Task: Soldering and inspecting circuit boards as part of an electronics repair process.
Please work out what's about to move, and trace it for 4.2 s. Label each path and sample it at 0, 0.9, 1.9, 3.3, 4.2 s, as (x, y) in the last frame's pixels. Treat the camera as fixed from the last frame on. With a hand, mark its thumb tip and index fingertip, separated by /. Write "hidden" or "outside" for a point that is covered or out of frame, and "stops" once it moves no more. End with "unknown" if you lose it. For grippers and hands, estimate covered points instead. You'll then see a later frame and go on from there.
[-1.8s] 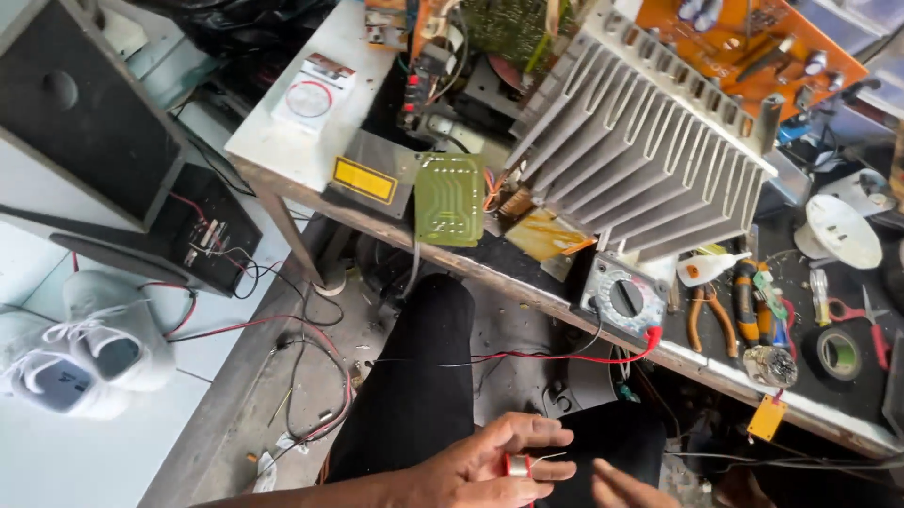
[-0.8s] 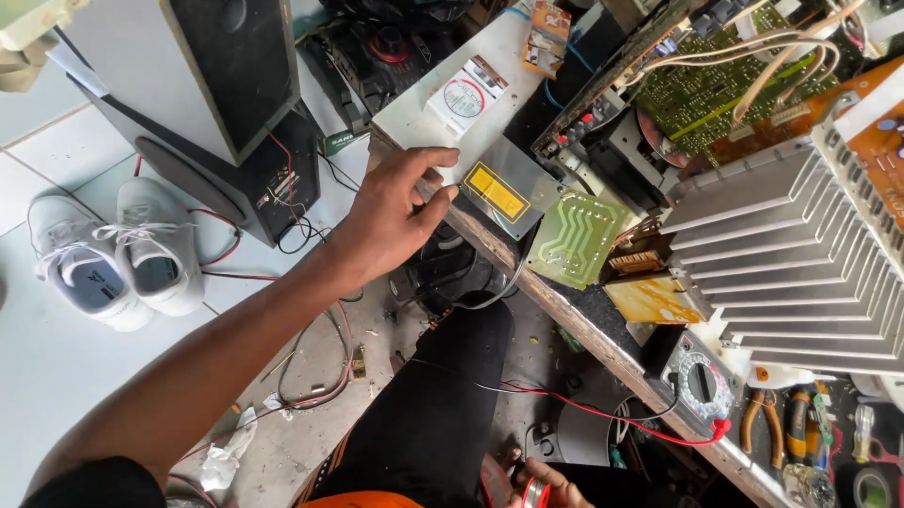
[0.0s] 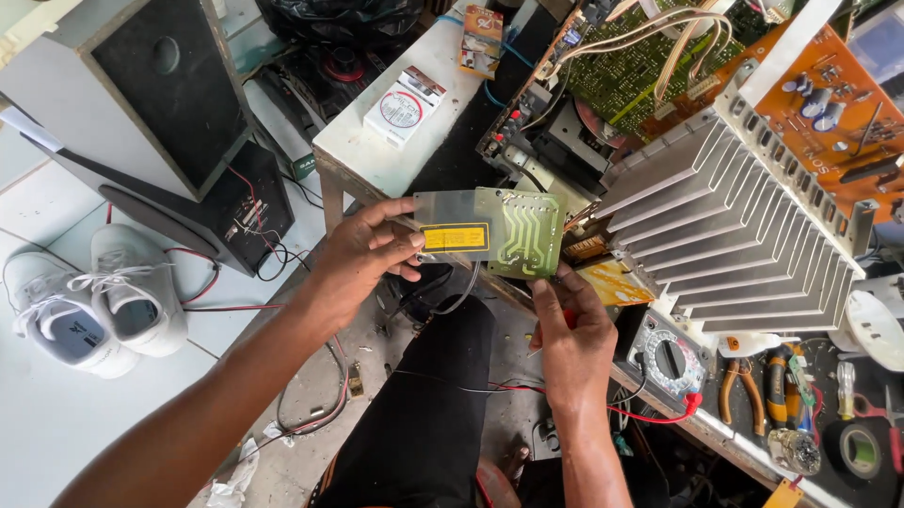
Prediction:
red solder wire spool: (568, 316) (566, 305) hidden (561, 298) (551, 297)
clear cover with yellow label: (455, 233) (473, 249) (524, 240) (513, 212) (510, 208)
small green and orange circuit board: (525, 233) (522, 233) (521, 228) (519, 211) (518, 207)
left hand: (425, 241)/(417, 205) (441, 268)/(433, 228) (490, 267)/(491, 258) (532, 260)/(536, 243) (534, 254)/(535, 244)
right hand: (540, 286)/(549, 271) (541, 271)/(533, 277) (544, 283)/(540, 278) (532, 269)/(539, 249) (521, 264)/(530, 245)

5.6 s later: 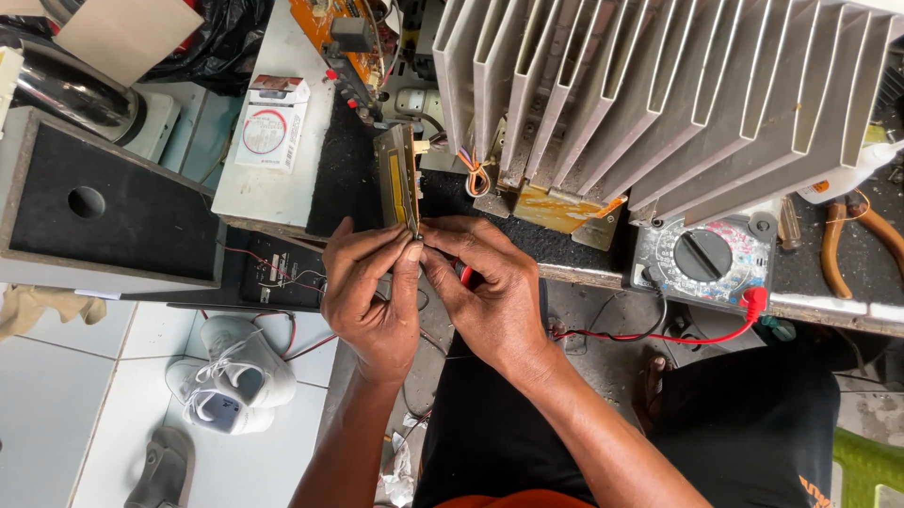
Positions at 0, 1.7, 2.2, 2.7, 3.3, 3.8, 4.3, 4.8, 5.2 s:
red solder wire spool: (468, 275) (568, 448) hidden hidden hidden hidden (668, 463) outside outside
right hand: (419, 248)/(412, 226) (527, 434)/(519, 419) (569, 426)/(568, 413) (566, 427)/(565, 413) (568, 433)/(563, 418) (575, 434)/(571, 420) (666, 466)/(665, 427) outside (888, 245)/outside

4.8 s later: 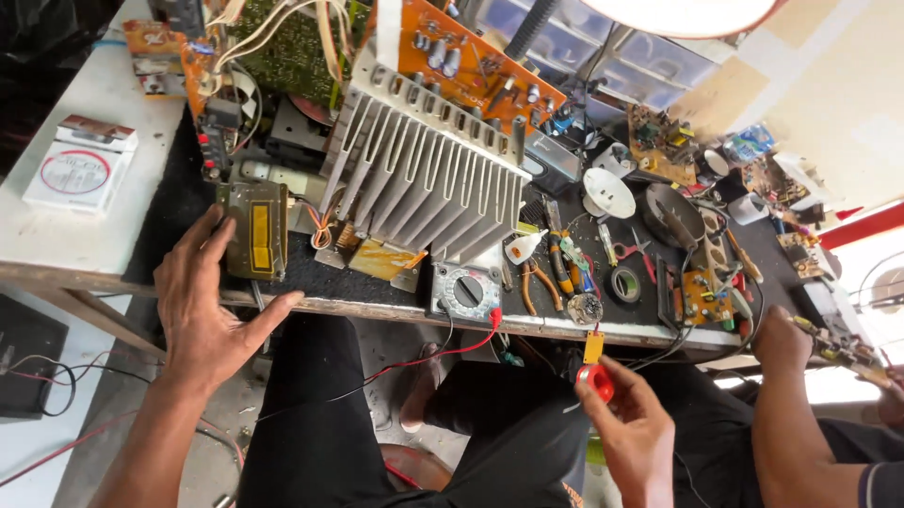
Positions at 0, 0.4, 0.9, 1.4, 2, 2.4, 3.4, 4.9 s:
red solder wire spool: (595, 382) (559, 275) (550, 257) stops
clear cover with yellow label: (258, 234) (263, 236) (262, 231) (268, 232) (264, 229) (253, 214) (240, 198) (219, 187)
small green and orange circuit board: (258, 227) (264, 230) (265, 226) (270, 227) (272, 227) (262, 214) (249, 198) (234, 186)
small white glue bottle: (524, 247) (524, 247) (524, 247) (529, 245) (503, 295) (390, 301) (298, 248) hidden
left hand: (295, 294)/(229, 223) (307, 298)/(242, 217) (299, 268)/(269, 253) (301, 275)/(277, 262) (294, 262)/(265, 250) (271, 255)/(239, 238) (243, 236)/(212, 213) (213, 219)/(183, 190)
right hand: (583, 387)/(601, 359) (552, 281)/(566, 255) (538, 265)/(568, 237) (524, 244)/(543, 244) (495, 305)/(505, 285) (384, 315)/(379, 285) (303, 257)/(296, 233) (284, 201)/(233, 180)

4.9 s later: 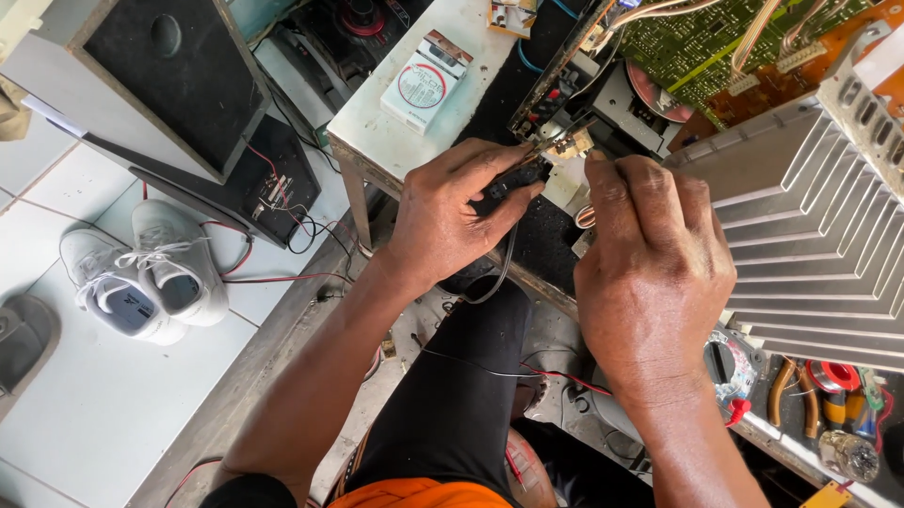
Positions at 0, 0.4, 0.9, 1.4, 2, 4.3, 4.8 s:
clear cover with yellow label: (537, 145) (541, 145) (544, 143) (563, 145) (577, 150) hidden hidden
small green and orange circuit board: (547, 148) (549, 147) (554, 146) (569, 154) (577, 164) hidden hidden
small white glue bottle: hidden hidden hidden (620, 332) (534, 455) (555, 466) (557, 466)
left hand: (537, 185)/(533, 147) (537, 182)/(532, 149) (536, 183)/(534, 144) (543, 186)/(528, 160) (549, 194)/(539, 171) unknown
right hand: (640, 205)/(600, 161) (648, 211)/(608, 155) (644, 214)/(602, 159) (606, 347)/(634, 327) (531, 466)/(536, 444) (551, 476)/(555, 464) (550, 473)/(558, 463)

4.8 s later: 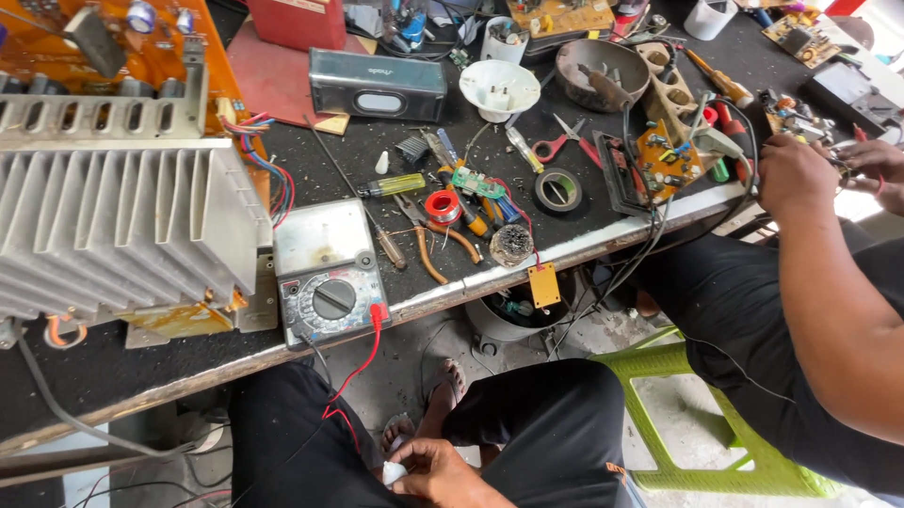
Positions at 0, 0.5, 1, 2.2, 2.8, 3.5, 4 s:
right hand: (391, 487)/(391, 471) (392, 486)/(390, 466) (391, 487)/(390, 470) (403, 479)/(403, 455) (398, 482)/(398, 461) stops

